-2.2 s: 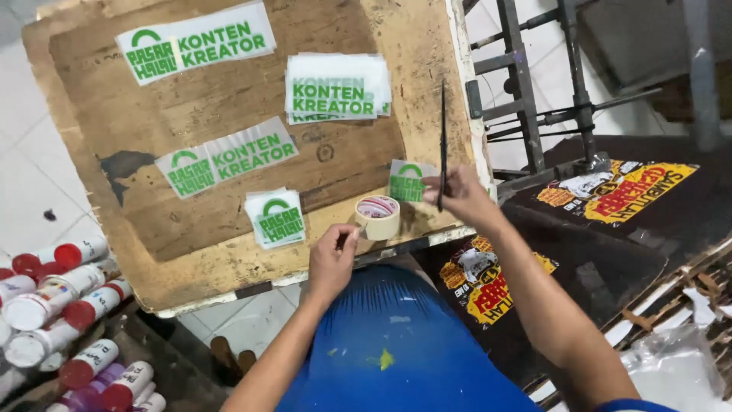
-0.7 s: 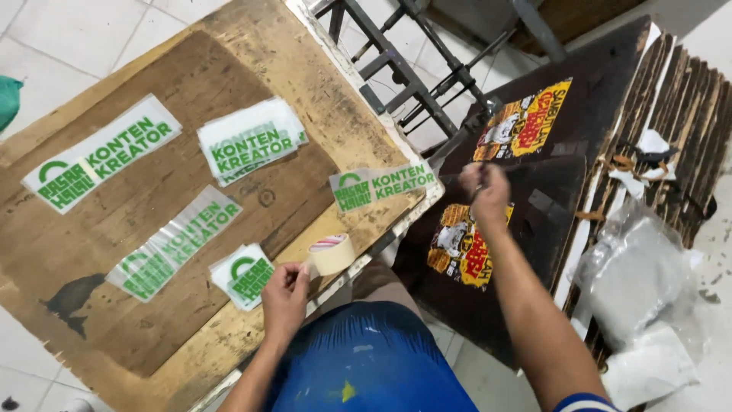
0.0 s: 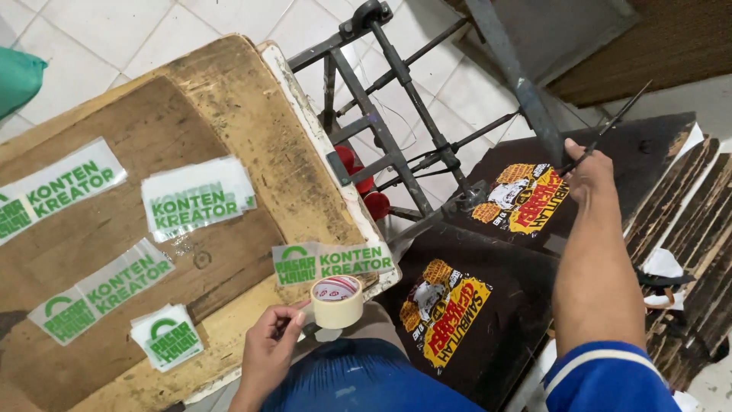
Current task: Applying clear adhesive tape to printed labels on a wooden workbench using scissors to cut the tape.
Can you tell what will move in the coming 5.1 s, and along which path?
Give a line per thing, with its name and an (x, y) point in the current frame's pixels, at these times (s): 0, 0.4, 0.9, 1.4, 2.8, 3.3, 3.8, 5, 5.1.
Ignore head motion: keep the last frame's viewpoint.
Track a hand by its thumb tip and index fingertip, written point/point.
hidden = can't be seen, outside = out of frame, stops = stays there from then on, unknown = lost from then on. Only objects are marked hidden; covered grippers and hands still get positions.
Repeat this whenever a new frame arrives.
black scissors: (599, 137) (525, 167) (396, 225) (436, 245) (426, 205) (430, 275) (405, 294) (379, 281) (378, 280)
roll of cream tape: (336, 301) (365, 283) (345, 290) (400, 277) (399, 225) (395, 229) (398, 225) stops
dark metal press arm: (517, 78) (442, 120) (346, 146) (342, 141) stops
left hand: (301, 317)/(302, 320) (329, 291)/(327, 292) (308, 304)/(306, 302) (365, 283)/(363, 282) (365, 245)/(364, 244) (352, 250)/(351, 249) (359, 249)/(355, 242) stops
right hand: (567, 140)/(575, 146) (480, 216)/(505, 206) (391, 236)/(400, 242) (397, 276)/(414, 269) (390, 229)/(413, 216) (420, 309)/(430, 295) (404, 326)/(411, 330) (378, 293)/(384, 311) (378, 294)/(385, 311)

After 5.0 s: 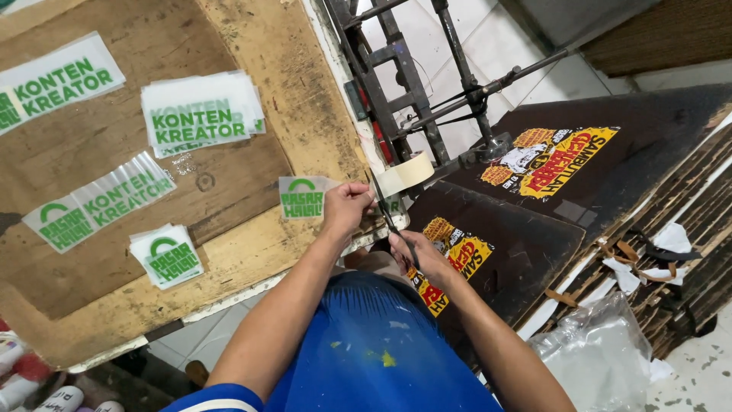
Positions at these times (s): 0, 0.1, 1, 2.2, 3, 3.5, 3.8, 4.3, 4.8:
black scissors: (390, 223) (389, 223) (341, 244) outside stops
small strip of tape: hidden hidden (299, 236) (79, 267) (60, 211) (57, 210) (59, 209) (59, 210) (54, 213)
left hand: (372, 192)/(368, 188) (371, 192)/(367, 189) (298, 234)/(294, 229) (65, 287)/(73, 270) (69, 261)/(47, 237) (71, 259)/(51, 237) (74, 259)/(54, 236) (78, 258)/(57, 237) (72, 259)/(52, 238)
right hand: (389, 235)/(393, 253) (388, 236)/(393, 254) (348, 269)/(371, 262) (97, 262)/(96, 256) (73, 242)/(92, 232) (72, 242)/(90, 232) (73, 242)/(92, 234) (74, 242)/(91, 235) (68, 238)/(82, 230)

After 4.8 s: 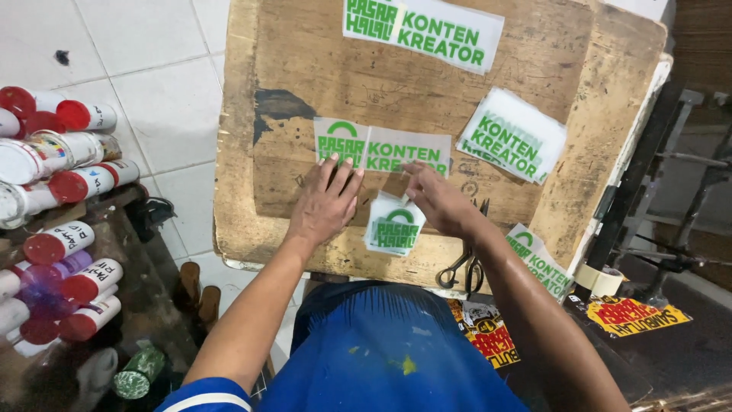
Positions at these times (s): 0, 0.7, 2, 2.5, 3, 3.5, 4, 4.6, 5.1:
long Pasar Halal Konten Kreator label: (382, 148) (380, 147) (381, 146) (381, 147) (380, 148) (377, 150) (383, 153) (406, 56) (417, 24)
small strip of tape: (406, 165) (364, 153) (363, 153) (362, 155) (364, 152) (368, 152) (368, 152) (381, 43) (399, 18)
left hand: (355, 195)/(362, 171) (355, 195)/(358, 170) (356, 195)/(358, 169) (355, 194)/(358, 170) (353, 193)/(359, 169) (354, 187)/(353, 162) (348, 162)/(343, 124) (337, 99)/(316, 55) (345, 147)/(332, 111)
right hand: (406, 194)/(414, 193) (361, 147)/(375, 143) (356, 153)/(370, 144) (359, 155)/(373, 143) (362, 134)/(382, 119) (384, 170)/(388, 122) (415, 176)/(430, 138) (437, 76)/(486, 12) (460, 51)/outside

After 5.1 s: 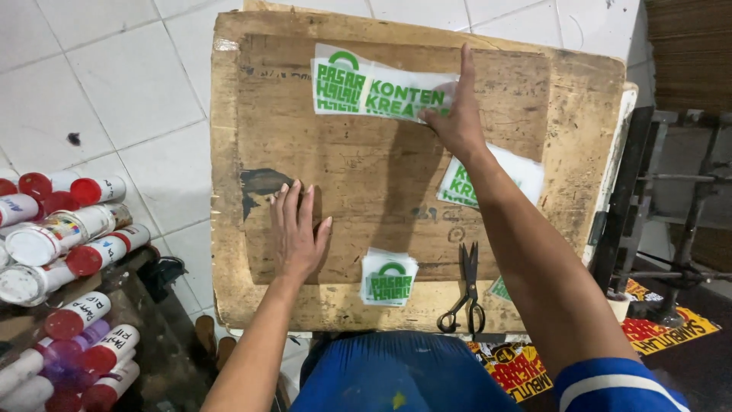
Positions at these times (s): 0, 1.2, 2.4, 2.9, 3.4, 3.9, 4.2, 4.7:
small Pasar Halal logo label: (389, 278) (394, 279) (368, 257) (310, 199) stops
Konten Kreator text label: (494, 180) (495, 180) (453, 228) (383, 208) stops
left hand: (329, 216)/(311, 187) (398, 257)/(402, 233) (363, 280)/(363, 250) (320, 229)/(318, 203) (330, 253)/(328, 223) stops
right hand: (425, 115)/(472, 45) (504, 210)/(528, 176) (465, 255)/(475, 229) (398, 230)/(401, 201) (373, 254)/(373, 218) stops

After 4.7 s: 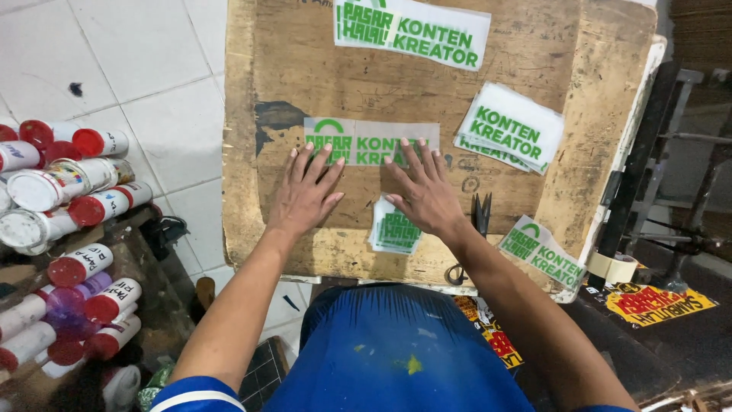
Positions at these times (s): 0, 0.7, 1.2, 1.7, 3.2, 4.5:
right hand: (384, 198)/(385, 159) (384, 199)/(385, 159) (383, 199)/(385, 160) (383, 198)/(385, 159) (376, 195)/(382, 160) (366, 200)/(362, 159)

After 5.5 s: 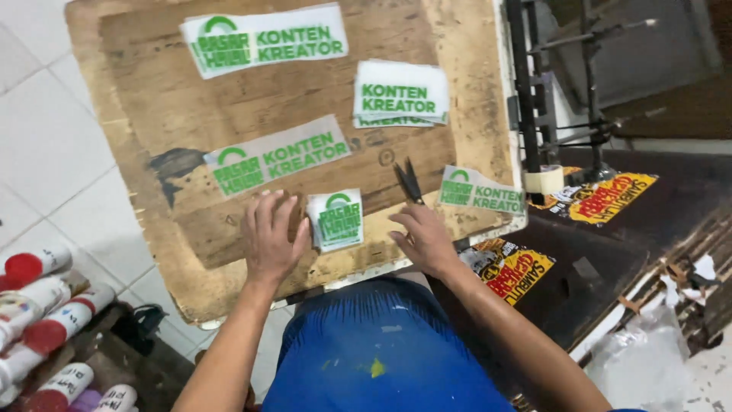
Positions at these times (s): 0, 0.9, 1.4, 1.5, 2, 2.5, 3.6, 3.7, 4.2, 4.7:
black scissors: (414, 197) (431, 205) (540, 263) (552, 264) (570, 245) (572, 243) (566, 217) stops
roll of cream tape: (544, 180) (574, 178) (550, 181) (552, 180) (556, 180) (559, 178) stops
left hand: (305, 220)/(294, 198) (580, 188)/(554, 183) (548, 186)/(539, 185) (546, 186)/(541, 185) (547, 188)/(541, 180) (551, 191)/(544, 183) (531, 185)/(523, 187) (532, 185)/(523, 187) (533, 186)/(524, 188) (525, 187)/(520, 189)
right hand: (390, 234)/(389, 217) (453, 249)/(461, 236) (535, 294)/(539, 278) (548, 293)/(553, 279) (560, 275)/(567, 270) (561, 274)/(568, 268) (564, 234)/(555, 245) (562, 232)/(551, 244) (559, 230)/(553, 241) (551, 233)/(556, 243)

